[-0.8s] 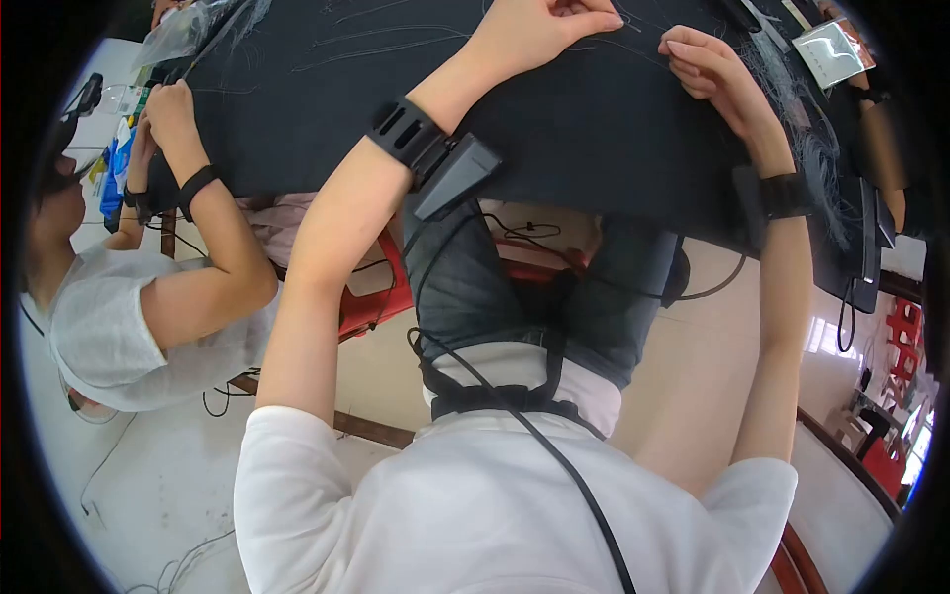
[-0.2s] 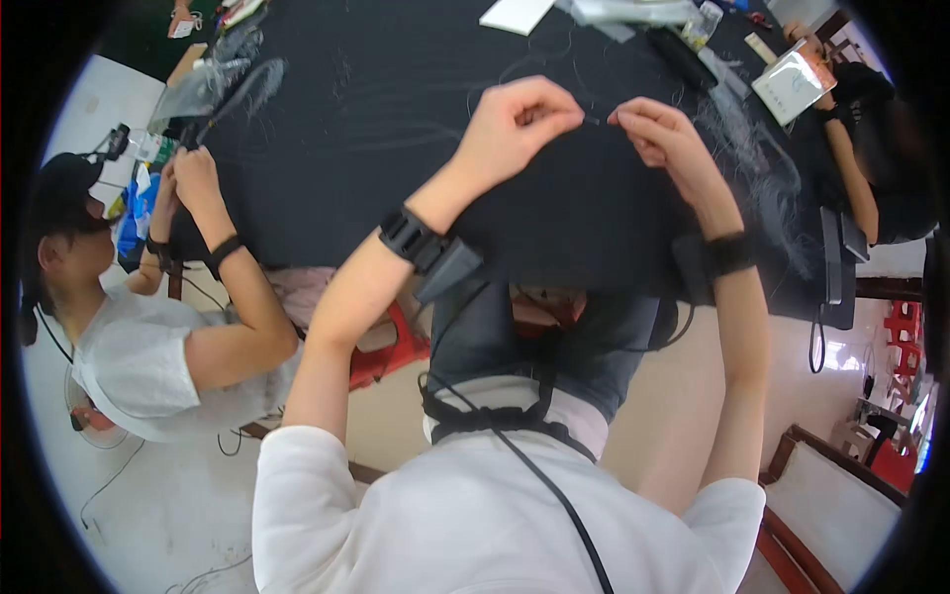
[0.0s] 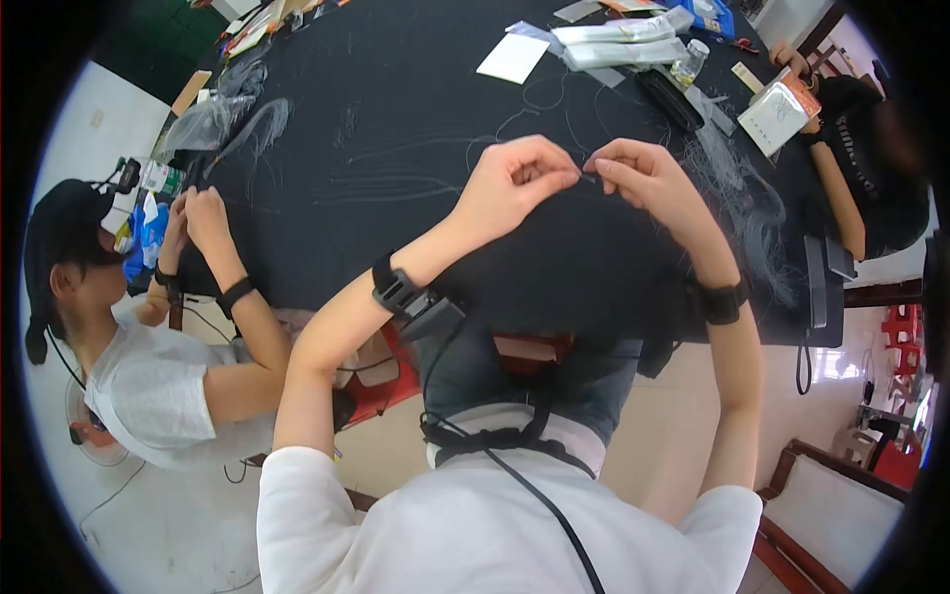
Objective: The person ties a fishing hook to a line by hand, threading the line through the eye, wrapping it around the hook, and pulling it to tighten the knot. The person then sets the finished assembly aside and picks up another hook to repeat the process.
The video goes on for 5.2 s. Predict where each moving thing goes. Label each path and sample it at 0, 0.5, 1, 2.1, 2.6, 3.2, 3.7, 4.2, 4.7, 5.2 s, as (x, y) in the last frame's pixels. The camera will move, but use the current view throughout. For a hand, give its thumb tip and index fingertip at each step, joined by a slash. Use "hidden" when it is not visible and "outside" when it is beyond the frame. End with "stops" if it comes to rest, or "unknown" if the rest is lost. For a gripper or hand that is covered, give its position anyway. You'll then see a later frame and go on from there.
small dark fishing hook: (585, 175) (561, 174) (563, 184) (562, 185) (553, 169) (565, 196) (557, 184) (565, 200) (567, 196) (557, 181)
thin gray fishing line: (579, 175) (532, 96) (494, 125) (509, 125) (547, 146) stops
left hand: (569, 175)/(570, 174) (551, 177)/(554, 169) (550, 192)/(560, 180) (549, 190)/(557, 177) (542, 176)/(549, 169) (552, 198)/(559, 193) (546, 189)/(551, 182) (554, 202)/(558, 198) (555, 198)/(561, 192) (544, 180)/(554, 176)
right hand: (602, 164)/(590, 168) (576, 167)/(569, 176) (573, 182)/(569, 192) (573, 186)/(569, 191) (577, 190)/(578, 191) (581, 183)/(582, 180) (574, 197)/(574, 197) (578, 189)/(576, 194) (571, 189)/(573, 194) (559, 207)/(556, 213)

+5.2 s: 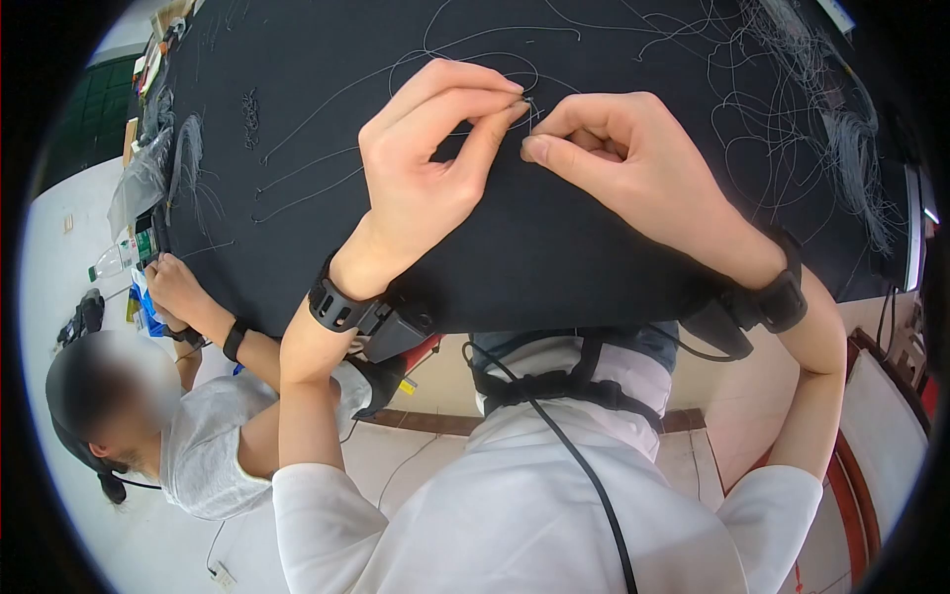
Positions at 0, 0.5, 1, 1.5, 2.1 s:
small dark fishing hook: (528, 102) (544, 120) (567, 149) (575, 155) (561, 133)
left hand: (504, 108)/(519, 97) (525, 123)/(531, 118) (545, 148)/(553, 145) (556, 157)/(561, 149) (540, 139)/(545, 129)
right hand: (543, 149)/(545, 152) (577, 108)/(585, 113) (559, 132)/(560, 139) (576, 100)/(559, 125) (565, 117)/(567, 128)

